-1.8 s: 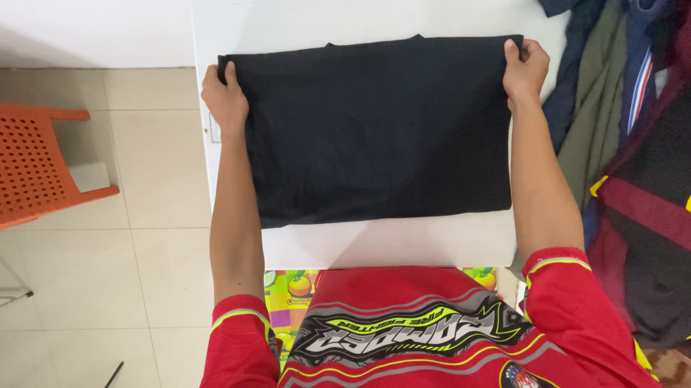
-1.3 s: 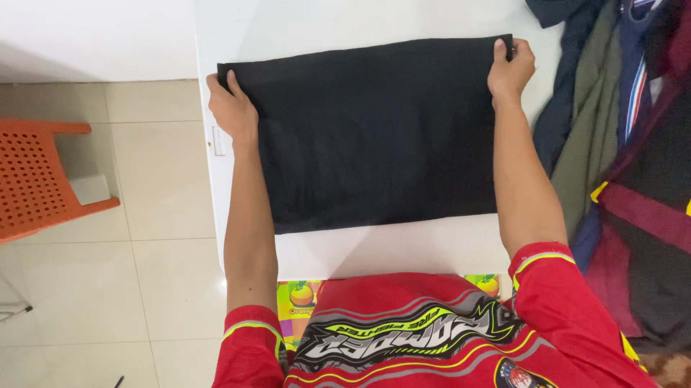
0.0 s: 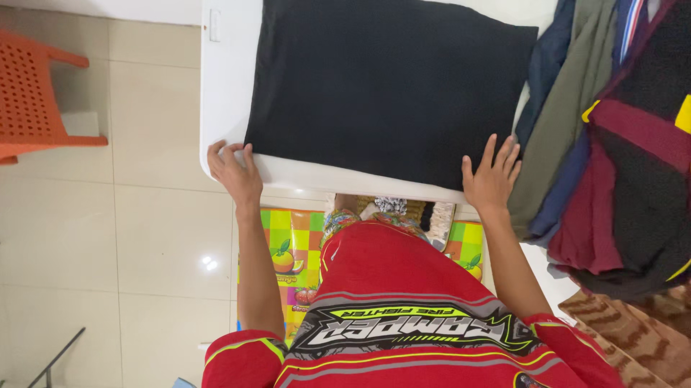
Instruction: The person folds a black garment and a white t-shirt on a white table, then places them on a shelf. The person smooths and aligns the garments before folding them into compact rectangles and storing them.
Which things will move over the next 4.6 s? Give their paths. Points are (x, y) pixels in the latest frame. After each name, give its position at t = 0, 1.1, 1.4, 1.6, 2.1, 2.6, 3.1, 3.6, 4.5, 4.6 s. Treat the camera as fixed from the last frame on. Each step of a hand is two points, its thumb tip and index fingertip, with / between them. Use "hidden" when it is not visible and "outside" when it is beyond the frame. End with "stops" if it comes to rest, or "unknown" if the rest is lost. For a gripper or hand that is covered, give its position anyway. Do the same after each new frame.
black garment: (389, 91) (375, 68) (379, 67) (379, 64) (380, 82) (379, 85) (379, 83) (380, 83) (367, 93) (368, 85)
left hand: (249, 146)/(241, 147) (313, 124)/(281, 99) (333, 131)/(309, 105) (340, 135)/(313, 104) (333, 131)/(308, 99) (374, 95)/(369, 62) (338, 19)/outside (359, 129)/(349, 95) (348, 136)/(339, 100) (348, 132)/(330, 98)
right hand: (465, 159)/(496, 135) (261, 15)/outside (274, 103)/(256, 73) (285, 60)/(273, 17) (332, 128)/(326, 91) (411, 86)/(433, 50) (476, 96)/(513, 71) (477, 64)/(517, 32) (380, 142)/(407, 106) (382, 132)/(406, 90)

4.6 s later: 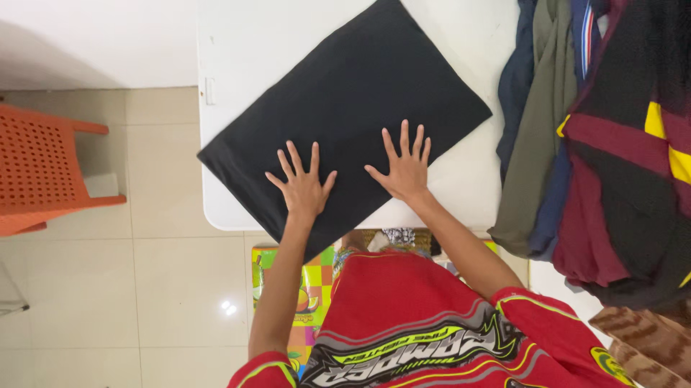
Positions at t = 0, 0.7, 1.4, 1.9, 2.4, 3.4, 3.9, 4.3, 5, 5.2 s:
black garment: (348, 127) (363, 107) (365, 112) (373, 139) (343, 41) (356, 106) (359, 107) (367, 151) stops
left hand: (335, 172)/(314, 143) (296, 113)/(279, 113) (286, 112)/(291, 117) (267, 111)/(274, 117) (223, 44)/(235, 69) (352, 137)/(342, 115) (327, 146)/(320, 120) (309, 139)/(303, 131) (296, 88)/(288, 84) (294, 83)/(286, 78)
right hand: (367, 168)/(384, 127) (426, 93)/(438, 84) (444, 85)/(440, 90) (493, 82)/(492, 93) (529, 11)/(526, 9) (362, 140)/(361, 116) (399, 153)/(411, 120) (432, 160)/(441, 150) (447, 96)/(451, 94) (449, 91)/(455, 92)

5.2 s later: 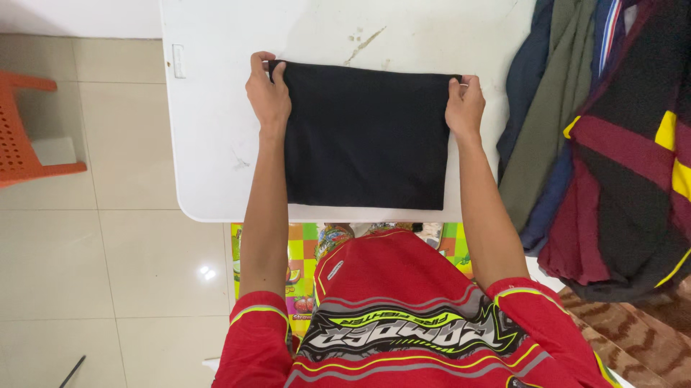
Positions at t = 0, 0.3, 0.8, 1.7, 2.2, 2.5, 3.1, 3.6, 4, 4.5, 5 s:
black garment: (363, 137) (362, 135) (356, 131) (355, 135) (351, 135) (345, 131) (351, 126) (355, 122) (354, 121) (354, 118) (359, 109)
left hand: (281, 62)/(272, 56) (285, 64)/(271, 53) (327, 88)/(311, 58) (292, 182)/(262, 166) (261, 196)/(252, 186) (279, 171)/(266, 155) (331, 129)/(308, 96) (338, 126)/(312, 88) (339, 126)/(312, 88) (336, 78)/(328, 47) (362, 84)/(359, 51)
right hand: (454, 80)/(460, 80) (450, 84)/(464, 72) (402, 100)/(426, 64) (296, 74)/(295, 58) (282, 49)/(288, 48) (278, 50)/(281, 46) (285, 57)/(286, 42) (321, 91)/(334, 49) (398, 102)/(417, 65) (364, 138)/(373, 100) (369, 128)/(388, 97)

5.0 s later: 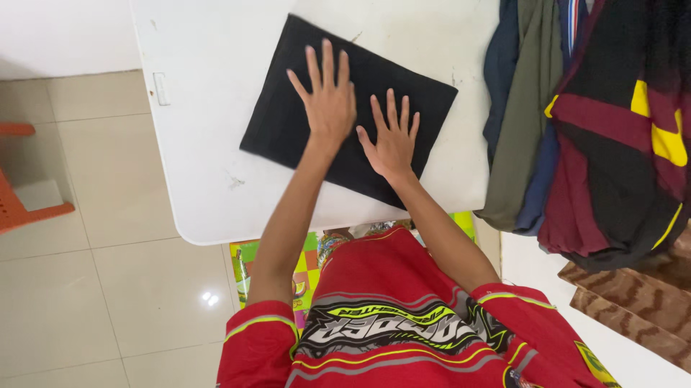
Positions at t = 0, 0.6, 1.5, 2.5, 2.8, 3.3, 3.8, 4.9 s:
black garment: (348, 113) (353, 113) (382, 182) (373, 125) (373, 125) (371, 122) (371, 124) (373, 128)
left hand: (347, 88)/(340, 57) (355, 144)/(335, 105) (329, 253)/(332, 242) (308, 88)/(292, 74) (410, 135)/(401, 100) (422, 147)/(410, 112) (316, 127)/(301, 128) (357, 136)/(333, 106)
right hand: (359, 130)/(374, 98) (402, 165)/(417, 127) (451, 234)/(452, 219) (432, 87)/(438, 77) (434, 92)/(442, 82) (431, 78)/(435, 73) (431, 81)/(434, 81) (398, 108)/(408, 75)

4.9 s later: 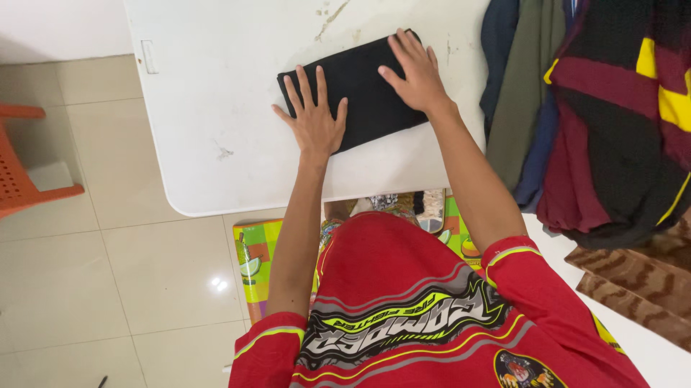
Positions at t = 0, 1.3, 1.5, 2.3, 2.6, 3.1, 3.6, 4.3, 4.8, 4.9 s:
black garment: (361, 94) (357, 94) (355, 95) (354, 97) (390, 101) (395, 141) (387, 152) (392, 177) (377, 171) (369, 173)
left hand: (344, 101)/(318, 70) (342, 108)/(315, 76) (342, 107)/(314, 76) (308, 101)/(282, 79) (299, 130)/(270, 117) (353, 185)/(313, 175) (343, 198)/(329, 193) (309, 193)/(329, 174) (312, 200)/(315, 171) (304, 207)/(306, 175)
right hand: (386, 72)/(396, 36) (406, 26)/(410, 27) (402, 31)/(408, 32) (375, 80)/(397, 45) (424, 117)/(454, 104) (432, 127)/(449, 103) (432, 146)/(460, 126) (454, 166)/(437, 155) (446, 155)/(429, 145) (439, 153)/(421, 145)

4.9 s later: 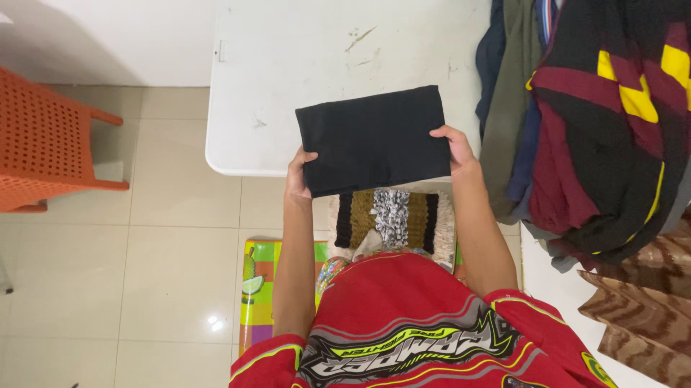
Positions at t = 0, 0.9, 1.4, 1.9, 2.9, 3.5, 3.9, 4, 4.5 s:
black garment: (374, 141) (282, 270) (234, 376) outside outside outside outside outside outside
left hand: (314, 155)/(320, 134) (249, 318)/(236, 295) outside outside outside outside outside outside outside
right hand: (435, 133)/(421, 129) (317, 227)/(304, 225) (245, 323)/(240, 326) outside outside outside outside outside outside

